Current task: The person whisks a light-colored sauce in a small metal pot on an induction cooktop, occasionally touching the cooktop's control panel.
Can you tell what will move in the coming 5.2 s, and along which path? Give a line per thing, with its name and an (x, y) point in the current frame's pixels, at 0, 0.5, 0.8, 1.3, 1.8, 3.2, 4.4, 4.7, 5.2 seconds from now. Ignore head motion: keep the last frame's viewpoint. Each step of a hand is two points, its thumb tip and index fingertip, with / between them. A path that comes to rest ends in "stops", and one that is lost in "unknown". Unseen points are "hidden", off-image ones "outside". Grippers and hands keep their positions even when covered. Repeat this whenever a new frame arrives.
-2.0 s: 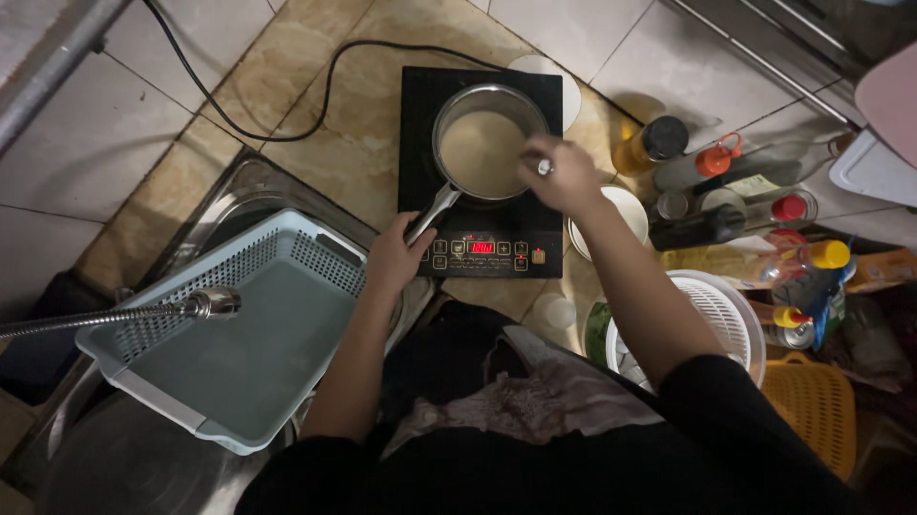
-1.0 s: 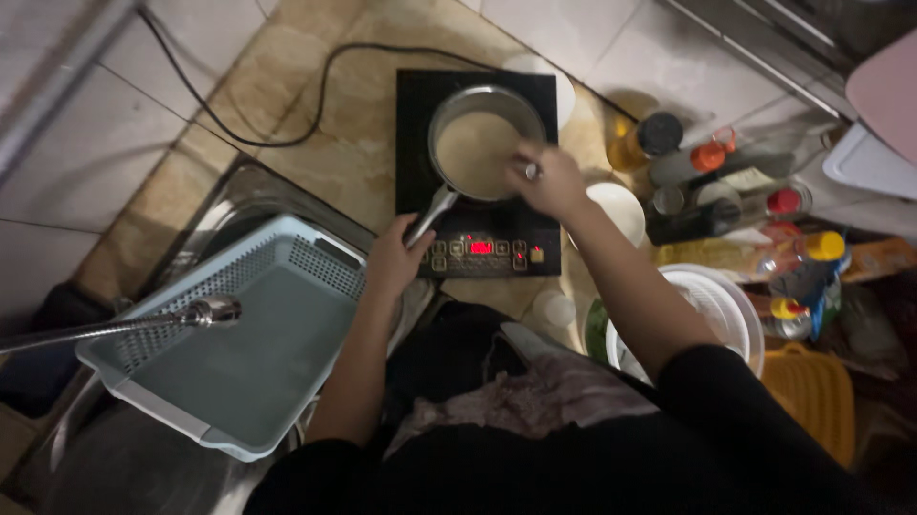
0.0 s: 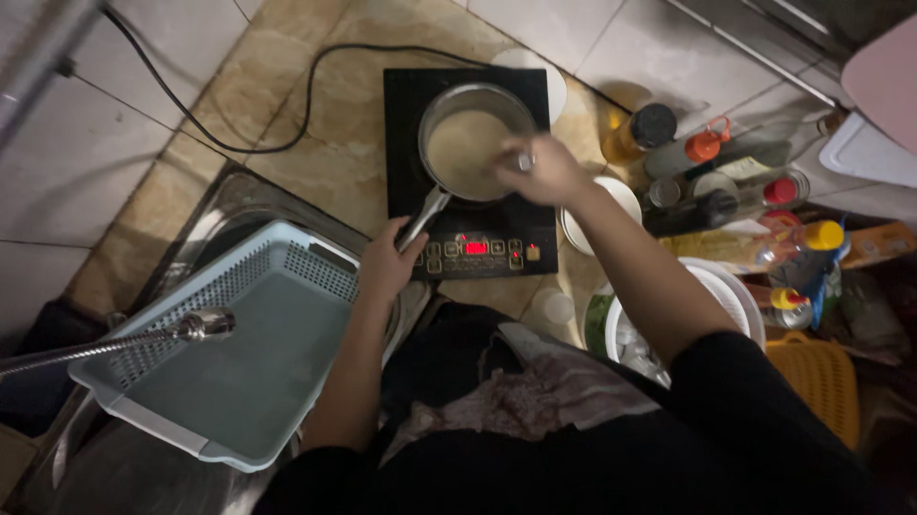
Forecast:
metal whisk: (507, 160) (526, 131) (511, 149) (514, 150) (517, 151) (510, 166) (515, 166) (514, 167) (513, 175)
right hand: (501, 168)/(496, 155) (521, 138)/(521, 125) (505, 159)/(507, 148) (505, 164)/(508, 153) (509, 166)/(515, 154) (502, 163)/(505, 154) (507, 166)/(511, 157) (505, 160)/(511, 150) (505, 169)/(510, 161)

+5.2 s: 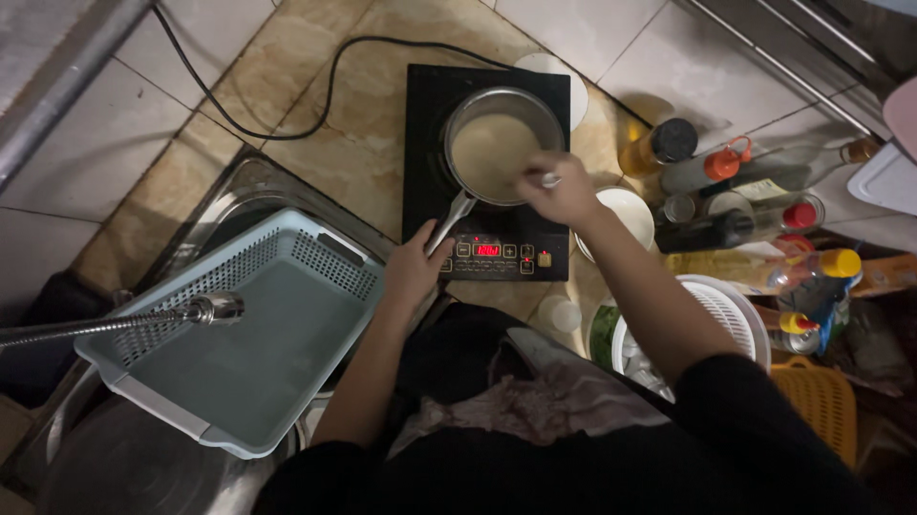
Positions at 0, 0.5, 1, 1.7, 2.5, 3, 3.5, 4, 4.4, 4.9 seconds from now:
metal whisk: (530, 176) (530, 163) (529, 164) (535, 157) (528, 162) (521, 137) (519, 115) (511, 95) (499, 118) (507, 117)
right hand: (522, 170)/(528, 162) (517, 159)/(522, 153) (519, 160)/(525, 153) (522, 164)/(527, 155) (517, 163)/(519, 155) (510, 140)/(513, 133) (508, 121)/(517, 113) (497, 107)/(509, 105) (494, 123)/(502, 117) (498, 120)/(511, 112)

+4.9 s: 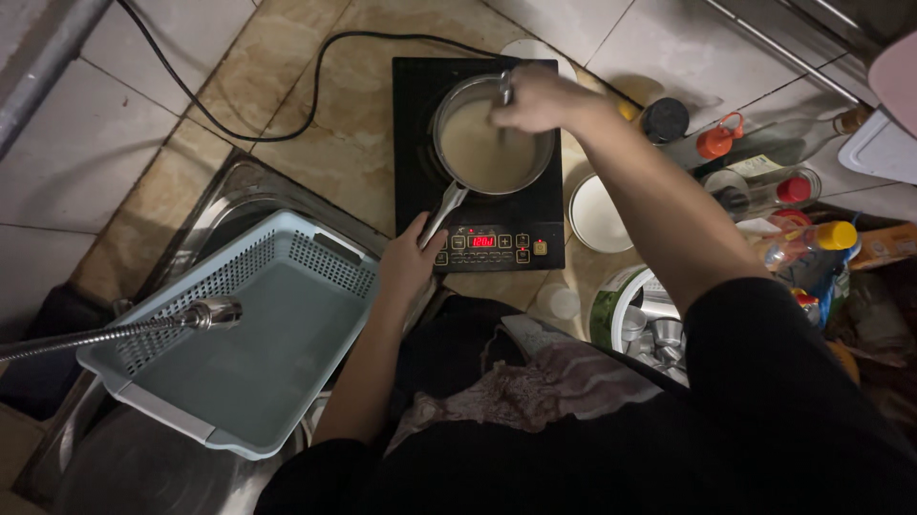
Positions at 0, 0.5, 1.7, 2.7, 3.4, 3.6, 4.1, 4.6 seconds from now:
metal whisk: (503, 109) (511, 95) (495, 99) (491, 102) (514, 103) (515, 92) (520, 97) (507, 109)

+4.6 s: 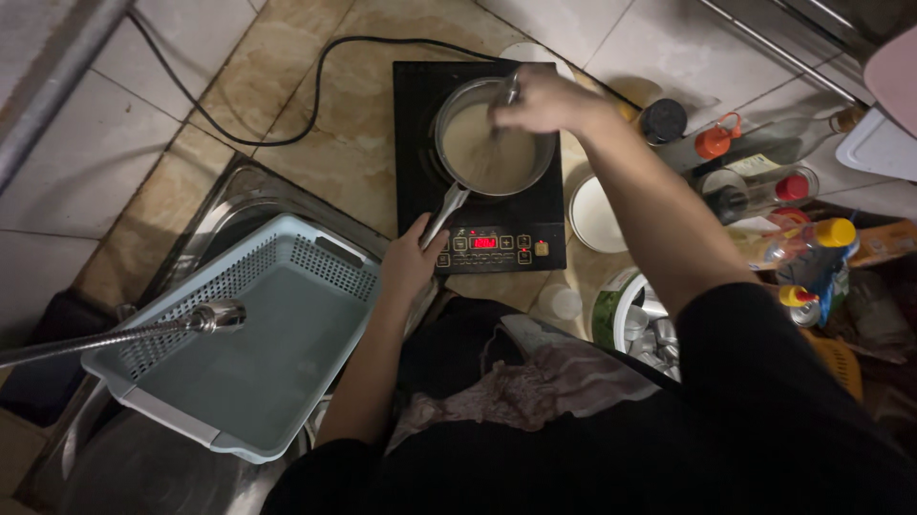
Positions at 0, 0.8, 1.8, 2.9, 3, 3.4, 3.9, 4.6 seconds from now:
metal whisk: (502, 112) (501, 93) (497, 103) (506, 96) (500, 114) (508, 101) (508, 102) (500, 89)
right hand: (494, 120)/(496, 116) (497, 109)/(500, 105) (492, 113)/(490, 106) (493, 113)/(501, 110) (493, 117)/(501, 115) (491, 105)/(502, 107) (495, 110)/(503, 108) (488, 105)/(500, 89)

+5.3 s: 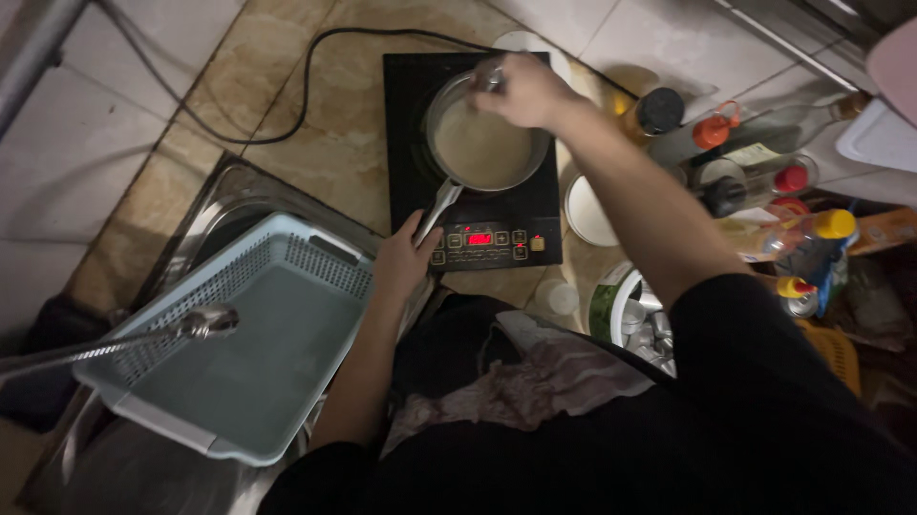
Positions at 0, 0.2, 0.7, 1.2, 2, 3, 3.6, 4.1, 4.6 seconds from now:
metal whisk: (484, 94) (488, 100) (486, 93) (495, 94) (507, 84) (497, 104) (506, 103) stops
right hand: (482, 104)/(496, 104) (480, 105)/(492, 105) (488, 103)/(494, 103) (491, 100)/(499, 99) (488, 101)/(501, 89) (493, 95)/(494, 90) (496, 103)/(502, 100) (487, 100)/(512, 90) (490, 103)/(510, 93)

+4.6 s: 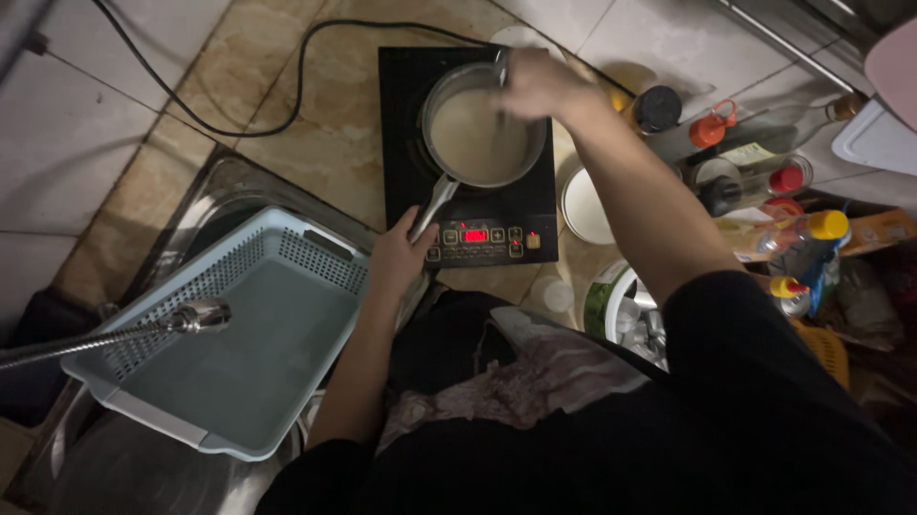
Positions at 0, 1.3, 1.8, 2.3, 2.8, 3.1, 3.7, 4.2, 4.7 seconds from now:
metal whisk: (502, 99) (510, 109) (507, 114) (499, 109) (503, 112) (503, 96) (501, 111) (509, 117) (524, 113)
right hand: (485, 97)/(504, 86) (497, 110)/(509, 102) (499, 113)/(498, 105) (490, 109)/(498, 110) (497, 110)/(493, 109) (497, 108)/(498, 100) (492, 112)/(496, 109) (498, 119)/(499, 114) (509, 115)/(507, 105)

